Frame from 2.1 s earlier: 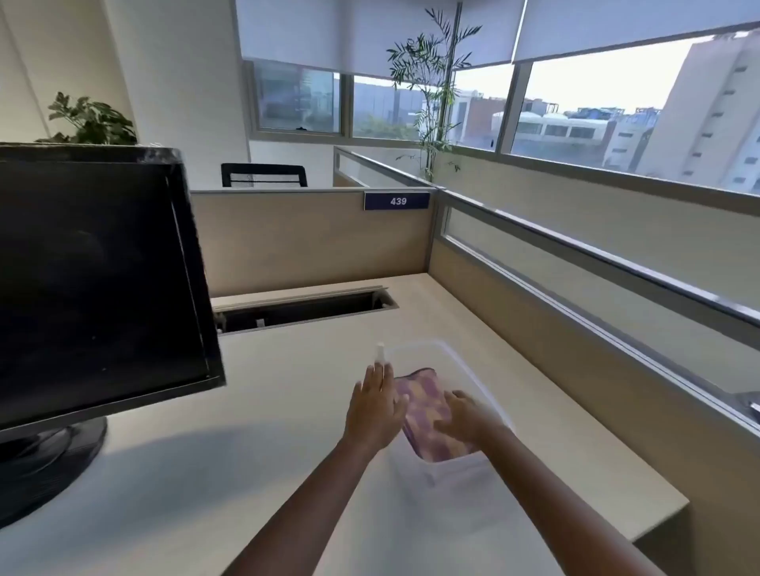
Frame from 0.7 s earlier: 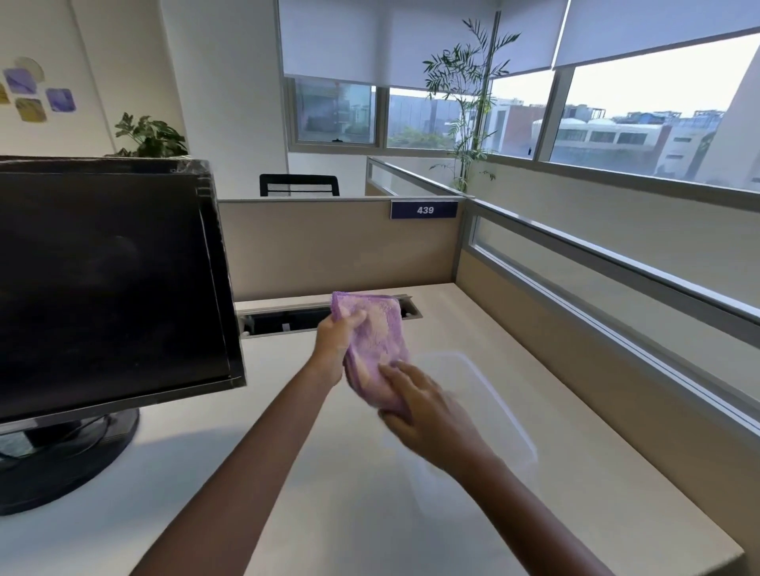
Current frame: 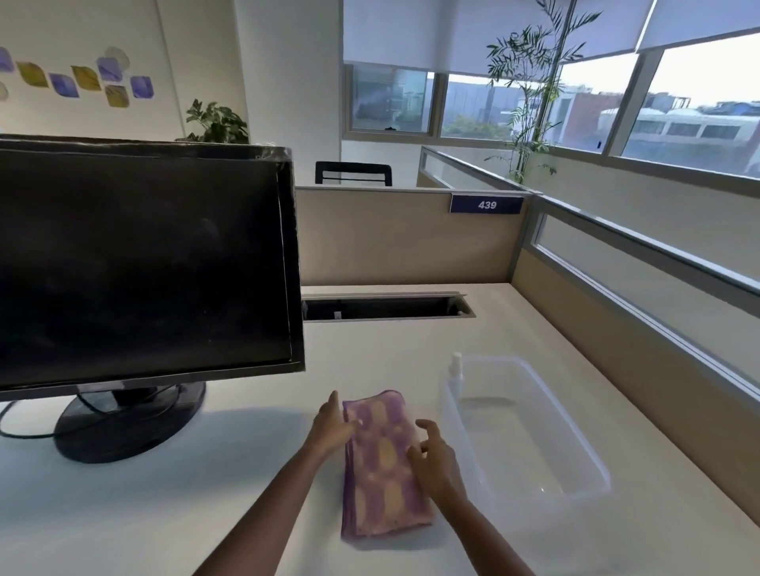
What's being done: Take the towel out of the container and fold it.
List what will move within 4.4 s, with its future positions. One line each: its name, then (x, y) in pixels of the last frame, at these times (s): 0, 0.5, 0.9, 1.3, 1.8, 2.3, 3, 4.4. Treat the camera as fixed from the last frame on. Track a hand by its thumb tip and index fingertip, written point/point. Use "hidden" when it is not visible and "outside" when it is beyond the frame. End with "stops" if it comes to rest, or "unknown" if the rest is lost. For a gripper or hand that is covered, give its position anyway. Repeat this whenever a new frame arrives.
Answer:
purple checked towel: (384, 463) (380, 461) (380, 453) (362, 439) (362, 439) (360, 439) (358, 441) (352, 438)
small white spray bottle: (456, 380) (456, 380) (456, 380) (456, 380) (456, 380) (463, 380) (445, 343) (340, 431)
left hand: (362, 419)/(332, 390) (381, 442)/(372, 409) (374, 433)/(360, 402) (339, 430)/(324, 429) (345, 429)/(331, 436) (392, 402)/(381, 379) (459, 370)/(438, 355) (292, 426)/(308, 419)
right hand: (411, 447)/(414, 423) (392, 466)/(396, 436) (396, 443)/(397, 412) (389, 467)/(383, 435) (423, 388)/(405, 374) (459, 363)/(460, 357) (462, 303)/(456, 293) (348, 434)/(342, 397)

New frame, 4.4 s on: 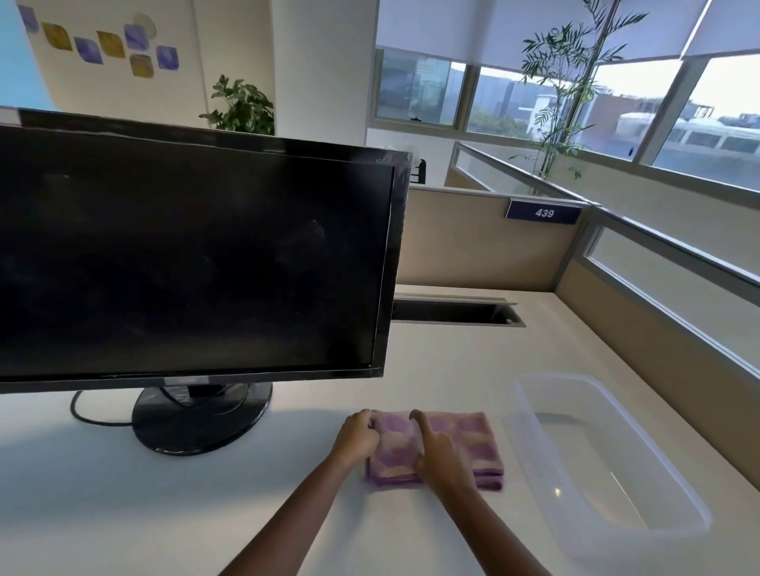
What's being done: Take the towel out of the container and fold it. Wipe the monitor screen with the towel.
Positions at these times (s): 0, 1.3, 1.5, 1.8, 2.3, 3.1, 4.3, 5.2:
purple checked towel: (432, 449) (433, 449) (432, 449) (433, 449) (417, 446) (418, 449) (131, 382) (52, 240)
small white spray bottle: (422, 442) (517, 443) (527, 451) (534, 461) (537, 467) (558, 516) (443, 546) hidden
left hand: (368, 432)/(380, 425) (397, 436)/(371, 402) (401, 439)/(361, 422) (400, 441)/(379, 443) (379, 433)/(359, 434) (389, 418)/(382, 405) (144, 311)/(142, 272) outside
right hand: (424, 444)/(415, 405) (490, 435)/(512, 404) (492, 443)/(514, 421) (497, 448)/(515, 433) (493, 460)/(517, 443) (501, 493)/(522, 459) (125, 343)/(150, 330) (74, 197)/(46, 131)

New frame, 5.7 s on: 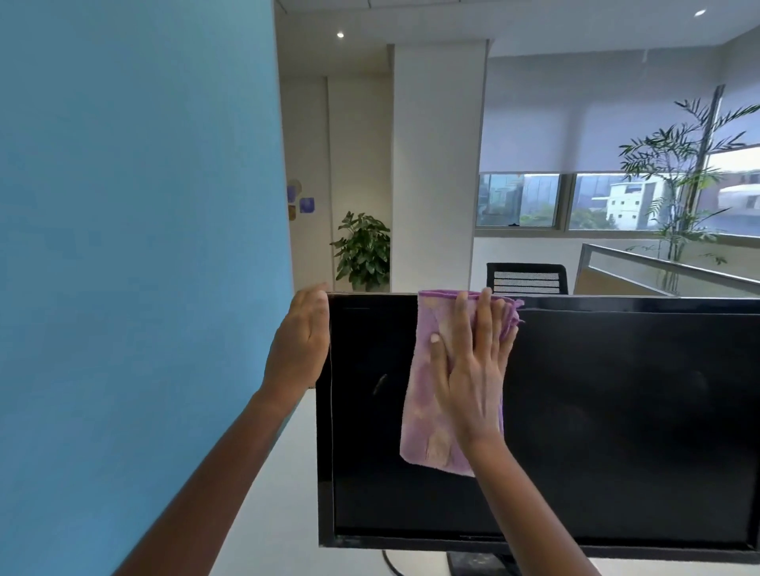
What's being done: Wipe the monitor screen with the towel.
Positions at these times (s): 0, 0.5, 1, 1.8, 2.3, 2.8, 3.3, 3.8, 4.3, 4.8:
purple checked towel: (452, 382) (388, 398) (423, 397) (402, 473) (417, 379) (409, 508) (439, 365) (427, 517) (488, 357) (470, 467)
left hand: (321, 294)/(332, 285) (316, 300)/(335, 288) (314, 308)/(333, 289) (303, 303)/(328, 290) (306, 303)/(328, 289) (311, 303)/(329, 289) (348, 297)/(353, 289) (344, 305)/(345, 295) (395, 304)/(386, 289) (392, 307)/(384, 292)
right hand: (437, 331)/(470, 288) (339, 358)/(348, 332) (383, 350)/(427, 314) (363, 474)/(349, 430) (381, 363)/(375, 319) (377, 520)/(354, 478) (402, 349)/(391, 307) (403, 541)/(377, 512) (460, 339)/(445, 302) (439, 472)/(417, 432)

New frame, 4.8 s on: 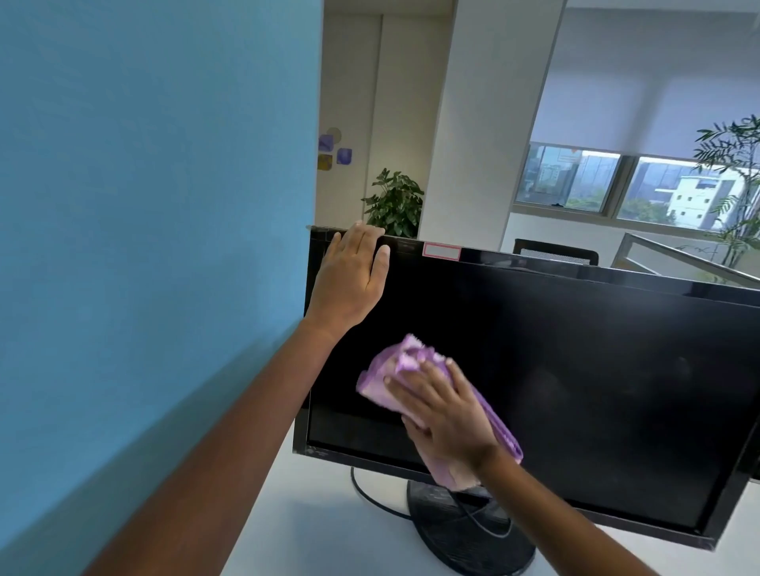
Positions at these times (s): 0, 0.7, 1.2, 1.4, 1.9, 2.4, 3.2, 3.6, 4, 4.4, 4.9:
purple checked towel: (437, 411) (510, 329) (456, 461) (472, 456) (517, 352) (466, 468) (481, 478) (565, 483) (565, 320) (511, 419) (552, 381)
left hand: (382, 246)/(380, 233) (428, 259)/(428, 232) (426, 264)/(421, 234) (425, 262)/(422, 233) (428, 257)/(423, 236) (426, 253)/(424, 236) (421, 258)/(421, 237) (431, 249)/(426, 239) (460, 248)/(460, 243) (456, 248)/(456, 245) (452, 246)/(453, 249)
right hand: (408, 410)/(393, 371) (481, 310)/(480, 267) (443, 489)/(416, 451) (453, 458)/(421, 433) (480, 340)/(485, 297) (441, 489)/(409, 456) (449, 507)/(423, 470) (515, 494)/(495, 472) (539, 303)/(538, 261) (483, 431)/(464, 386) (530, 370)/(514, 329)

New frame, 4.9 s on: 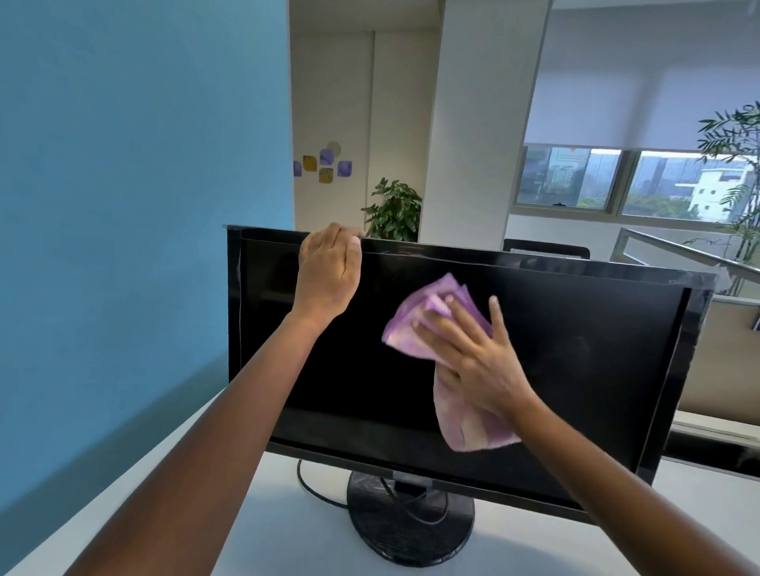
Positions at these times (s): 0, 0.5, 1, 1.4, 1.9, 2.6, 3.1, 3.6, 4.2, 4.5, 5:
purple checked towel: (457, 363) (397, 389) (484, 361) (398, 356) (534, 356) (523, 362) (603, 370) (443, 364) (598, 379) (579, 361) (513, 363)
left hand: (348, 237)/(358, 241) (347, 238)/(354, 241) (349, 237)/(357, 240) (351, 239)/(356, 242) (395, 256)/(391, 239) (440, 248)/(438, 247) (436, 254)/(438, 245) (435, 251)/(436, 246) (435, 253)/(437, 244) (433, 253)/(436, 244) (435, 254)/(435, 251)
right hand: (438, 354)/(421, 315) (374, 394)/(357, 350) (463, 344)/(465, 299) (377, 346)/(373, 303) (518, 322)/(546, 284) (496, 347)/(497, 299) (596, 333)/(655, 312) (405, 342)/(416, 298) (570, 350)/(596, 310) (578, 304)/(607, 278) (471, 335)/(464, 305)

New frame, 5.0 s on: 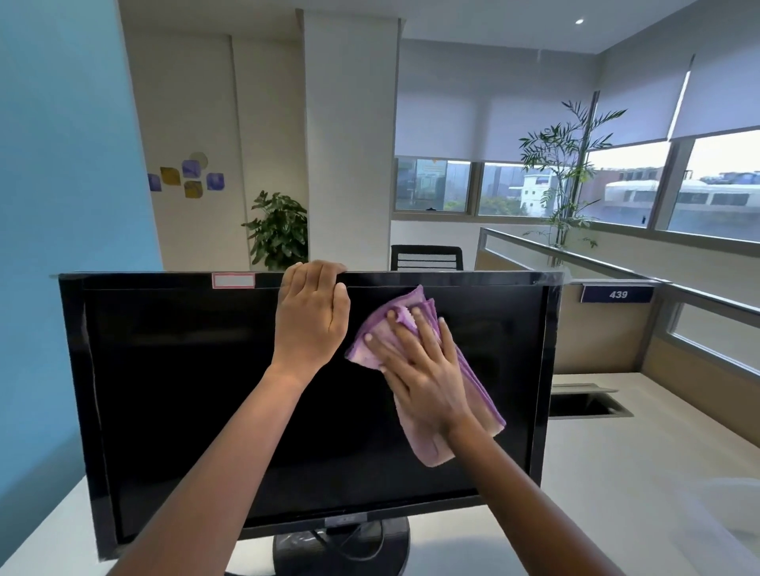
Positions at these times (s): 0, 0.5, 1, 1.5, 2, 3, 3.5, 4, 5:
purple checked towel: (425, 375) (477, 466) (432, 354) (483, 361) (358, 371) (457, 461) (456, 490) (378, 510) (360, 447)
left hand: (338, 282)/(336, 275) (339, 284)/(335, 276) (338, 287)/(333, 276) (337, 286)/(335, 276) (338, 287)/(334, 277) (339, 289)/(333, 274) (383, 307)/(361, 272) (395, 310)/(372, 270) (385, 305)/(372, 273)
right hand: (383, 355)/(372, 327) (494, 419)/(522, 402) (447, 301)/(488, 288) (477, 320)/(492, 295) (325, 341)/(343, 300) (482, 423)/(521, 422) (485, 450)/(521, 448) (399, 464)/(447, 461) (316, 424)/(322, 389)

